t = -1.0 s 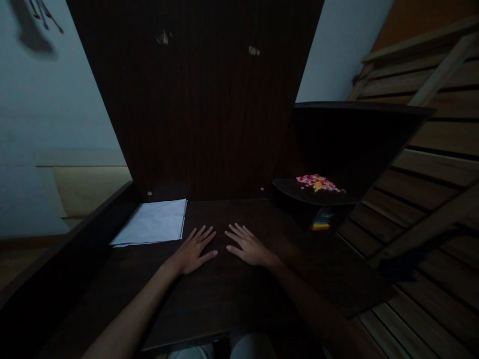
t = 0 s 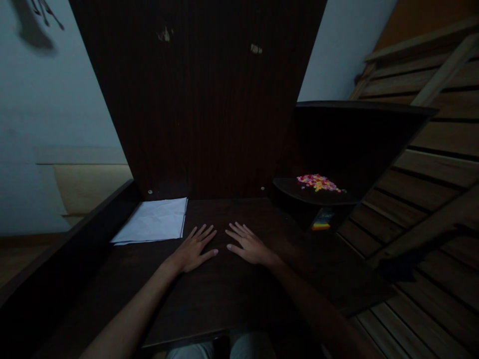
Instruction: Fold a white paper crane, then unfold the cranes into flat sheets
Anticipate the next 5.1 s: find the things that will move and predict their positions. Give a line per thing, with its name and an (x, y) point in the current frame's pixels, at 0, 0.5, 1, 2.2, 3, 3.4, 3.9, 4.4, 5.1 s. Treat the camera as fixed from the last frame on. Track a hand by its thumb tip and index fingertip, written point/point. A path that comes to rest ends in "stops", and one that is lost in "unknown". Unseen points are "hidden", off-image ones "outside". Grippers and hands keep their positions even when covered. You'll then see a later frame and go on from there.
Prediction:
white square paper sheet: (153, 220) (153, 220) (153, 220) (153, 220) (153, 220) (151, 221) (154, 211) (219, 198) (218, 216)

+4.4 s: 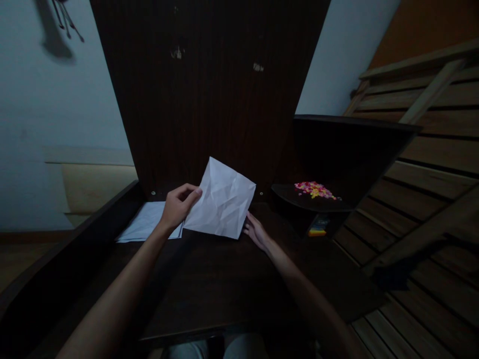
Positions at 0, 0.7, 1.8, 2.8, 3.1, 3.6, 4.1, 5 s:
white square paper sheet: (221, 200) (218, 219) (221, 227) (220, 223) (221, 224) (229, 231) (229, 223) (225, 233)
left hand: (200, 191)/(200, 195) (195, 216)/(194, 219) (205, 227)/(204, 218) (199, 235)/(206, 217) (200, 239)/(211, 220) (220, 250)/(221, 234) (222, 256)/(225, 237) (222, 262)/(229, 240)
right hand: (248, 212)/(238, 210) (241, 220)/(241, 221) (223, 241)/(227, 226) (226, 241)/(230, 225) (226, 239)/(229, 225) (242, 231)/(237, 220) (216, 237)/(211, 224) (221, 227)/(223, 217)

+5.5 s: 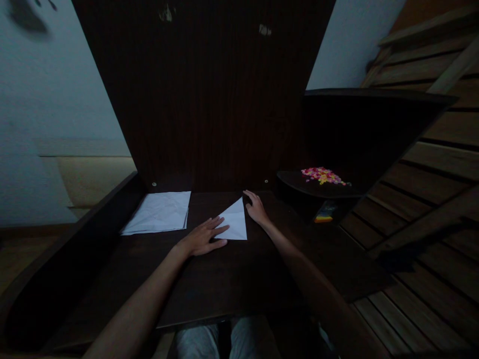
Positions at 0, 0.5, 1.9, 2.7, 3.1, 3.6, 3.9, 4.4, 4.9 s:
white square paper sheet: (234, 222) (230, 231) (228, 234) (232, 231) (235, 223) (231, 224) stops
left hand: (226, 245)/(230, 228) (225, 236)/(227, 221) (226, 243)/(228, 221) (225, 248)/(229, 225) (229, 247)/(232, 225) (229, 249)/(231, 227) (225, 252)/(231, 231) (216, 238)/(217, 243) (217, 229)/(214, 224)
right hand: (248, 204)/(242, 192) (249, 213)/(244, 212) (225, 230)/(228, 217) (243, 221)/(248, 208) (240, 213)/(243, 200) (227, 219)/(226, 210) (231, 214)/(235, 204) (235, 208)/(242, 199) (234, 216)/(238, 198)

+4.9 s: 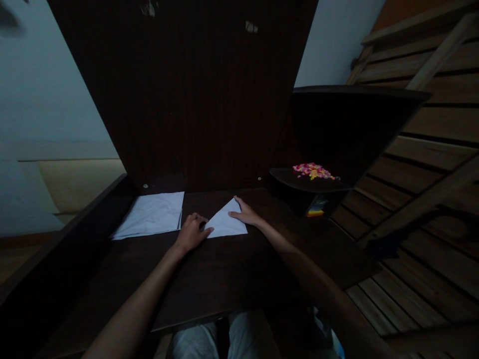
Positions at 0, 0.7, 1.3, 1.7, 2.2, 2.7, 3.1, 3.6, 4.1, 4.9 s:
white square paper sheet: (226, 222) (218, 226) (217, 219) (215, 214) (215, 214) (217, 224) (224, 228) (221, 237) (217, 212) (217, 206)
left hand: (212, 228)/(209, 223) (211, 226)/(205, 213) (212, 217)/(210, 213) (209, 214)/(207, 209) (207, 214)/(208, 211) (211, 216)/(210, 211) (217, 223)/(218, 214) (218, 229)/(220, 221) (213, 217)/(209, 205) (219, 221)/(214, 210)
right hand: (228, 214)/(232, 196) (225, 222)/(224, 204) (229, 215)/(230, 200) (231, 211)/(231, 210) (235, 208)/(233, 205) (234, 208)/(235, 207) (231, 209)/(228, 204) (227, 214)/(220, 207) (227, 214)/(224, 203) (222, 214)/(219, 216)

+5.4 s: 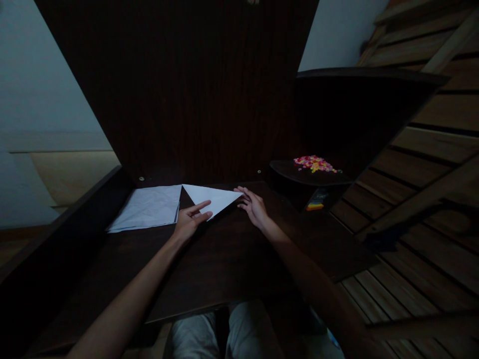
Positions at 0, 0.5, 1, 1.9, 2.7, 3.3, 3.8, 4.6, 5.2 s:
white square paper sheet: (212, 198) (221, 216) (228, 208) (218, 202) (218, 208) (218, 209) (219, 218) stops
left hand: (213, 213)/(209, 202) (213, 220)/(216, 206) (210, 210)/(212, 203) (208, 206)/(207, 209) (224, 219)/(226, 224) (223, 218)/(224, 221) (215, 219)/(215, 208) (217, 230)/(223, 218) (221, 227)/(226, 220)
right hand: (244, 189)/(238, 189) (222, 213)/(219, 210) (228, 206)/(227, 204) (225, 208)/(225, 199) (218, 213)/(223, 216) (226, 201)/(227, 215) (224, 212)/(224, 210) (235, 224)/(228, 219) (230, 219)/(224, 218)

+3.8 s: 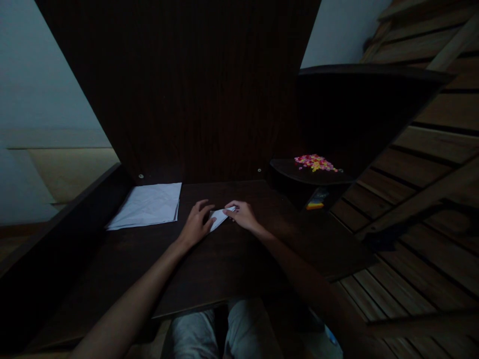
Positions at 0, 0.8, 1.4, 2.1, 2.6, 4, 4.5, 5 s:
white square paper sheet: (219, 216) (222, 217) (223, 216) (221, 217) (224, 217) (216, 204) (220, 211) (220, 202)
left hand: (215, 218)/(215, 206) (217, 229)/(223, 217) (220, 225)/(226, 218) (218, 224)/(223, 224) (220, 225)/(224, 206) (213, 205)/(209, 205) (225, 217)/(221, 217) (218, 206)/(220, 213)
right hand: (224, 211)/(224, 208) (235, 222)/(228, 218) (230, 217)/(224, 217) (227, 218)/(223, 218) (230, 205)/(227, 205) (221, 211)/(221, 209) (226, 205)/(227, 203) (228, 202)/(231, 204)

